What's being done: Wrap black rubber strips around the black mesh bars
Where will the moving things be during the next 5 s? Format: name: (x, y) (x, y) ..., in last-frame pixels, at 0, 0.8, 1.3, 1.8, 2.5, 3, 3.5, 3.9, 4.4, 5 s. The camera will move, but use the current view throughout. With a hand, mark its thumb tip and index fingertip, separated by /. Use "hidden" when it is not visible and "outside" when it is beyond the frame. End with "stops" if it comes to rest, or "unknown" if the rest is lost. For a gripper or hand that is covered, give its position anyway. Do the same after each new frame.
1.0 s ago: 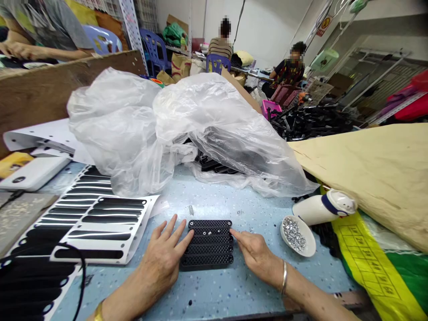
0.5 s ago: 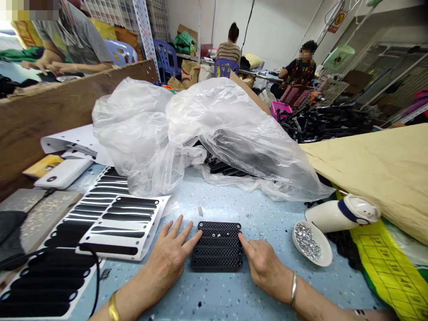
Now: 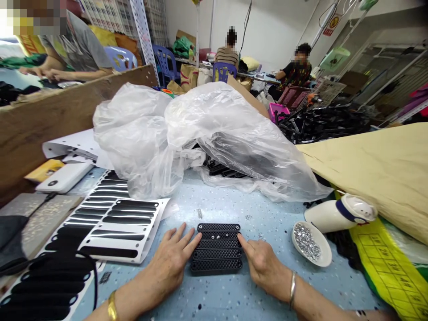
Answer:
left hand: (173, 260)/(201, 235) (172, 262)/(201, 234) (209, 235)/(209, 243) (207, 244)/(211, 244) (188, 257)/(205, 247) (178, 258)/(199, 245) (203, 244)/(210, 238) (212, 242)/(211, 251) (200, 259)/(205, 251) (194, 269)/(205, 257)
right hand: (252, 255)/(240, 233) (248, 251)/(236, 236) (229, 235)/(226, 241) (231, 241)/(226, 244) (253, 259)/(237, 244) (253, 260)/(237, 246) (232, 240)/(227, 242) (227, 243)/(222, 248) (232, 257)/(224, 250) (241, 270)/(225, 251)

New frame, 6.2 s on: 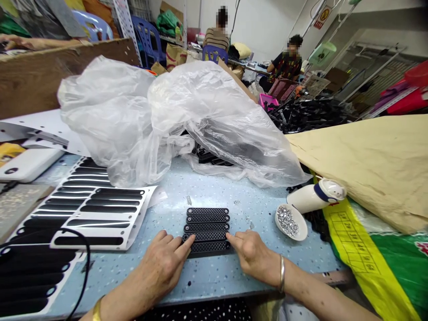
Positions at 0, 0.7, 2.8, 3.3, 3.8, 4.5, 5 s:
left hand: (182, 249)/(196, 238) (170, 249)/(187, 240) unknown
right hand: (240, 250)/(224, 238) (242, 250)/(224, 238) (286, 219)/(290, 224) (292, 217)/(287, 219) (207, 248)/(206, 254) (222, 255)/(210, 244) (241, 257)/(225, 246)

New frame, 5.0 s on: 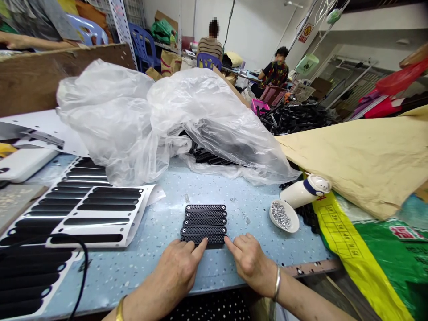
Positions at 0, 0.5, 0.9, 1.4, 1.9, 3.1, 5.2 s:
white backing sheet of black strips: (102, 216) (102, 216) (102, 216) (102, 216) (102, 216) (93, 226) hidden
left hand: (190, 255)/(207, 239) (188, 258)/(207, 241) (186, 257)/(207, 238) (186, 259)/(205, 239) (174, 261)/(197, 240) (65, 261)/(97, 234) unknown
right hand: (238, 249)/(224, 241) (240, 252)/(224, 239) (240, 260)/(223, 240) (239, 260)/(223, 240) (241, 260)/(223, 241) (144, 291)/(130, 278) (198, 276)/(193, 266)

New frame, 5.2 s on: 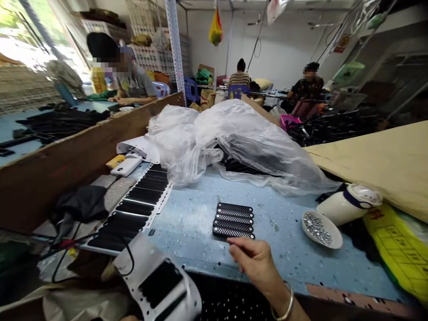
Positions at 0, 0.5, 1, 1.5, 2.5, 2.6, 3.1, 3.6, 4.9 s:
white backing sheet of black strips: hidden (203, 293) (197, 267) (191, 245) (186, 245) stops
black rubber strip: (235, 242) (232, 264) (232, 257) (236, 232) (224, 231) stops
black mesh bar: (233, 234) (233, 234) (233, 234) (233, 234) (225, 238) stops
right hand: (226, 247)/(223, 241) (230, 270)/(223, 261) (231, 261)/(227, 249) (238, 235)/(234, 227) (233, 233)/(228, 231) (233, 233)/(228, 230) (230, 234)/(227, 231) (229, 234)/(226, 230) (228, 237)/(227, 232)

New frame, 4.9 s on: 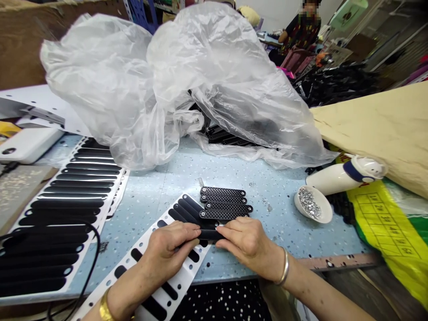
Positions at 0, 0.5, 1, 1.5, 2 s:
black rubber strip: (209, 235) (210, 234) (212, 235) (213, 235) (221, 235)
black mesh bar: (209, 237) (210, 236) (211, 237) (212, 237) (218, 237)
right hand: (217, 242)/(215, 232) (221, 242)/(219, 232) (224, 239)/(220, 233) (229, 239)/(223, 233) (264, 238)/(261, 235)

